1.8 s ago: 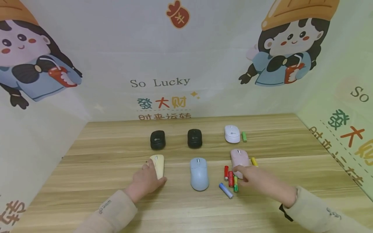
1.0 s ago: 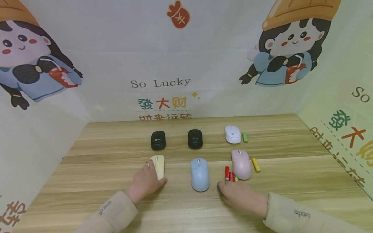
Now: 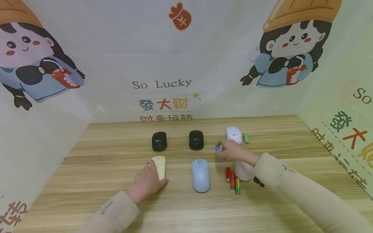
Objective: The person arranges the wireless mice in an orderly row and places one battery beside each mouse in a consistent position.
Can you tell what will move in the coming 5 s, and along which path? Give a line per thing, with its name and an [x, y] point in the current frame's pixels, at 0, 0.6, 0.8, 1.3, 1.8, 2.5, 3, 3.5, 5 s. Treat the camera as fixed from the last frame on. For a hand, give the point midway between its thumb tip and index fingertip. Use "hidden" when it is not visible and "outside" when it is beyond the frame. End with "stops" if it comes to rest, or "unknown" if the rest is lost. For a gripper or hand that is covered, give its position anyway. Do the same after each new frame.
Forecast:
blue battery: [218, 149] hidden hidden hidden [213, 140] stops
right hand: [211, 149] [207, 137] [207, 140] [205, 141] [204, 135] [226, 180] [228, 181] [228, 182] [210, 169]

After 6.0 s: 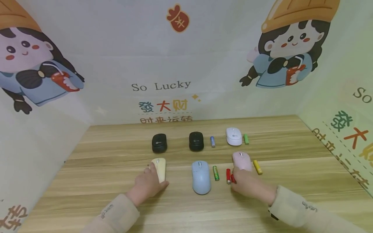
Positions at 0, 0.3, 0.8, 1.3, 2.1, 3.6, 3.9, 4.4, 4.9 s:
left hand: [157, 169] [157, 169] [157, 169] [161, 162] [221, 176] [177, 143] stops
right hand: [226, 177] [225, 178] [225, 178] [232, 164] [233, 161] stops

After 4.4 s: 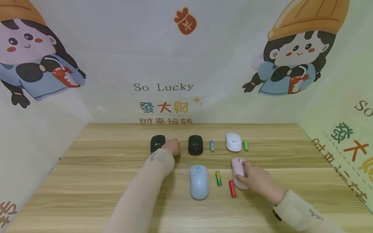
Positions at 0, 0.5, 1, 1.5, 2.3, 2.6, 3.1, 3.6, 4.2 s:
red battery: [233, 189] [233, 189] [233, 189] hidden hidden hidden [197, 157] [177, 173] [177, 175]
left hand: [174, 148] [175, 146] [209, 168] [227, 187] [224, 186] [223, 184] [192, 157] [174, 170] [174, 172]

